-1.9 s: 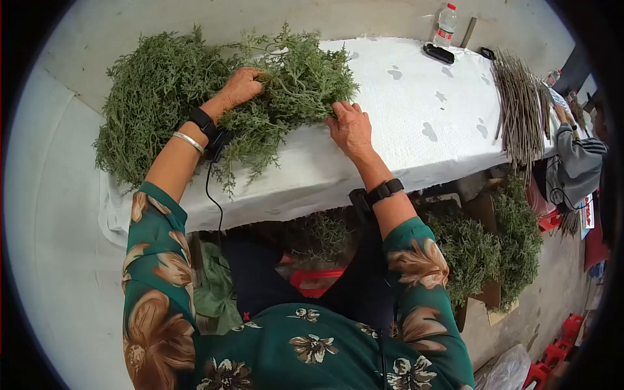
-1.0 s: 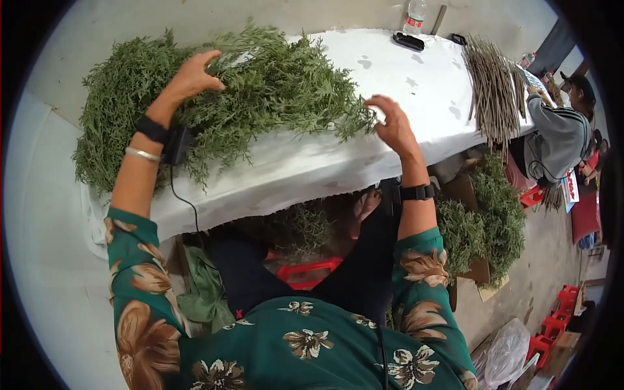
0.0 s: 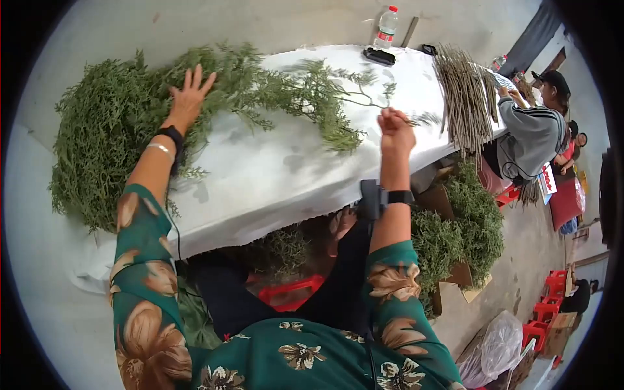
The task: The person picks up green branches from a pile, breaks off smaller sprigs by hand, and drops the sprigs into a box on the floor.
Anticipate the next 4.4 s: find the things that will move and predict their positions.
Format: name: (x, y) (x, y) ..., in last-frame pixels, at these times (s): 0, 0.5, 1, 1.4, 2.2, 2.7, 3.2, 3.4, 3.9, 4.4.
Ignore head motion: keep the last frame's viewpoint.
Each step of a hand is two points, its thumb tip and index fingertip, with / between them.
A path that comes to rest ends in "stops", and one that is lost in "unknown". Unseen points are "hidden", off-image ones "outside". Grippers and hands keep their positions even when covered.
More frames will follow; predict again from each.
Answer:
pile of green branches: (137, 122) (138, 118) (116, 218) stops
green branch with forked stem: (327, 102) (381, 101) (273, 143) (240, 168) (134, 224) (204, 227) (226, 230) (225, 215) (210, 242) (219, 236)
curved green branch: hidden hidden (331, 144) (311, 134) (291, 99) (290, 109) (293, 103) (284, 122) stops
left hand: (189, 97)/(213, 73) (224, 108)/(231, 84) (266, 150)/(268, 149) (221, 170)/(221, 169) (94, 208)/(104, 198) (215, 231)/(220, 220) (242, 245)/(236, 220) (243, 236)/(237, 208) (223, 248)/(232, 231) (223, 227)/(214, 207)
right hand: (390, 114)/(392, 109) (377, 115)/(375, 106) (264, 192)/(245, 186) (307, 167)/(302, 137) (286, 80)/(306, 55) (292, 153)/(295, 115) (319, 118)/(317, 94) (292, 176)/(293, 153) (231, 273)/(225, 221) (233, 261)/(239, 251)

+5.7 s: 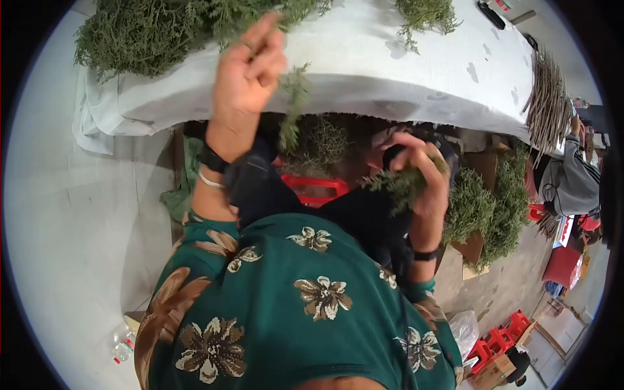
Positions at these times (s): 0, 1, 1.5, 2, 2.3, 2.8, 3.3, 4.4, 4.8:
green branch with forked stem: (288, 78) (299, 75) (303, 96) (312, 153) (318, 161) (336, 178) (289, 138) (317, 124) (319, 122)
bunch of green sprigs: (405, 182) (404, 148) (373, 111) (356, 167) (369, 156) (381, 132) (399, 145) (347, 150) (359, 143)
left hand: (242, 34)/(263, 19) (287, 107)/(279, 89) (295, 95)/(290, 86) (339, 133)/(341, 127) (356, 133)/(360, 113) (355, 153)/(355, 154) (276, 70)/(294, 73) (313, 72)/(328, 71) (310, 77)/(324, 75)
right hand: (414, 155)/(400, 149) (395, 137)/(400, 131) (350, 111)/(362, 110) (349, 154)/(355, 150) (345, 170)/(363, 139) (386, 128)/(386, 119) (388, 129)/(389, 108) (337, 132)/(329, 125) (348, 124)/(343, 115)

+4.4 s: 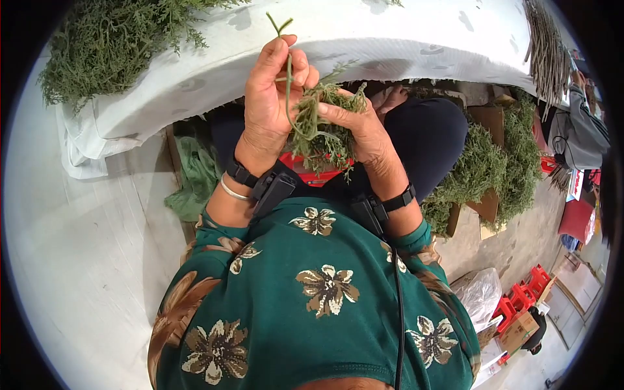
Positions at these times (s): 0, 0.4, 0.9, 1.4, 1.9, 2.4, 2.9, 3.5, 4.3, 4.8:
green branch with forked stem: (295, 102) (298, 99) (295, 128) (237, 84) (313, 112) (307, 130) (306, 138) (272, 143) hidden hidden
bunch of green sprigs: (336, 125) (349, 115) (348, 142) (371, 134) (368, 187) (481, 242) hidden hidden hidden hidden
left hand: (278, 45)/(295, 40) (276, 51)/(292, 45) (291, 61)/(309, 61) (262, 53)/(282, 49) (305, 88)/(318, 90) (323, 94)/(325, 83) (334, 113)/(333, 110) (302, 109)/(315, 111) (256, 124)/(264, 122) outside
right hand: (321, 107)/(312, 100) (332, 94)/(325, 86) (328, 141)/(324, 132) (350, 134)/(350, 89) (342, 187)/(343, 186) (494, 232)/(490, 231) (491, 226)/(492, 226) (309, 135)/(310, 125) outside (345, 17)/(332, 6)

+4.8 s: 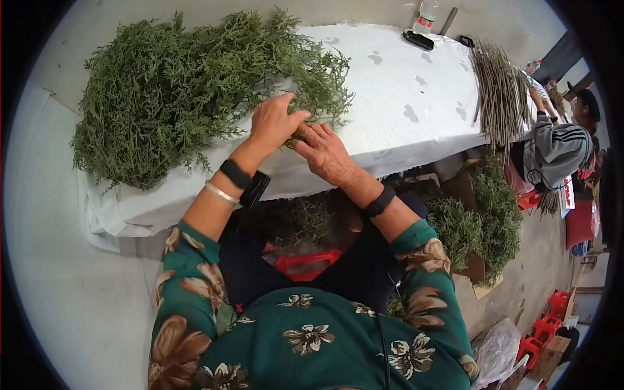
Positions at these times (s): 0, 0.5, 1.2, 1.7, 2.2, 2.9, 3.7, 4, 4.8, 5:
pile of green branches: (175, 93) (174, 93) (162, 126) stops
leafy green branch: hidden hidden (296, 111) (315, 118) (315, 123) (297, 152) (281, 162) (279, 176) (250, 203) (258, 202)
curved green branch: (320, 93) (368, 100) (386, 73) (387, 98) stops
bunch of green sprigs: hidden hidden hidden hidden hidden hidden (304, 218) (320, 223) (388, 208) (349, 204)
left hand: (296, 105)/(289, 92) (226, 75)/(223, 74) (234, 98)/(243, 103) (301, 163)/(300, 154) (322, 151)/(324, 149) (270, 137)/(276, 126) (252, 124)/(267, 113) (254, 131)/(278, 135) (208, 187)/(213, 216) (210, 191)/(208, 222)
right hand: (305, 150)/(295, 143) (402, 108)/(400, 101) (369, 93)/(382, 81) (334, 121)/(336, 97) (332, 149)/(347, 126) (329, 177)/(330, 164) (282, 194)/(280, 179) (300, 221)/(304, 219) (399, 183)/(390, 165) (348, 173)/(333, 149)

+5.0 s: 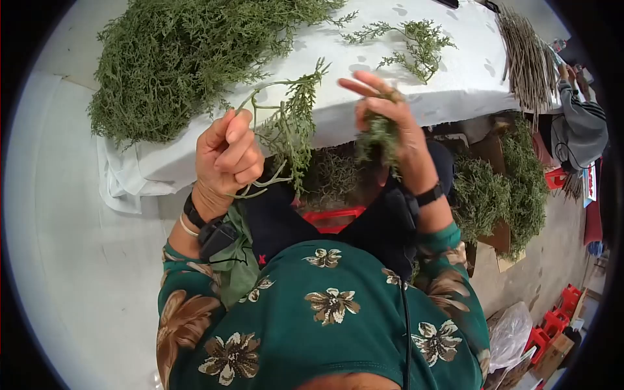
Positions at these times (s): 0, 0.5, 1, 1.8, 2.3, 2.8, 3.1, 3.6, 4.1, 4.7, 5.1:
leafy green branch: (283, 127) (314, 159) (266, 142) (220, 171) (312, 201) (303, 184) (299, 176) hidden hidden hidden hidden
curved green branch: (413, 46) (413, 46) (413, 46) (413, 46) (413, 46) (413, 46) (413, 46) (386, 45) (322, 88) (309, 69) (314, 71)
bunch of green sprigs: (380, 135) (367, 130) (380, 143) (502, 152) (475, 278) hidden hidden hidden hidden hidden hidden
left hand: (231, 111)/(228, 141) (272, 129)/(276, 149) (235, 129)/(231, 155) (209, 177)/(213, 198) (320, 193)/(323, 191) (309, 167)/(310, 168) (296, 157)/(297, 156) (315, 151)/(320, 152) (304, 75)/(314, 72) (279, 61)/(284, 60) (304, 59)/(316, 64)
right hand: (378, 99)/(362, 79) (345, 115)/(345, 120) (375, 115)/(352, 96) (489, 155)/(486, 152) (484, 263)/(482, 267) (483, 252)/(483, 249) (493, 140)/(497, 130) (388, 59)/(383, 56) (337, 108)/(324, 98) (369, 78)/(376, 44) (321, 115)/(321, 85)

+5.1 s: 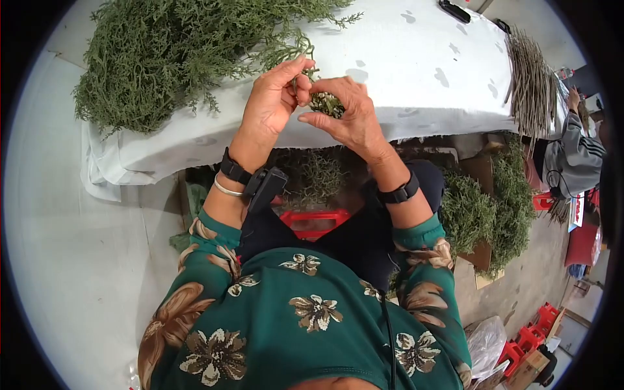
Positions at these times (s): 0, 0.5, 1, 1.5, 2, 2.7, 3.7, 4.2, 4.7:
curved green branch: (307, 73) (307, 75) (331, 95) (309, 82) (302, 93) (368, 116) (308, 101) (336, 119) (302, 133)
bunch of green sprigs: hidden hidden hidden hidden (311, 165) (364, 242) (350, 122) (387, 103) (440, 114)
left hand: (298, 60)/(310, 66) (289, 64)/(304, 66) (300, 97)/(317, 105) (275, 62)/(291, 59) (286, 51)/(300, 49) (369, 66)/(378, 71) (290, 79)/(305, 88) (330, 127)/(341, 138) (288, 137)/(290, 153)
right hand: (309, 123)/(313, 90) (316, 127)/(314, 99) (357, 103)/(355, 61) (372, 85)/(367, 54) (300, 130)/(296, 125) (353, 223)/(357, 230) (331, 102)/(334, 82) (379, 97)/(387, 84) (450, 75)/(441, 61)

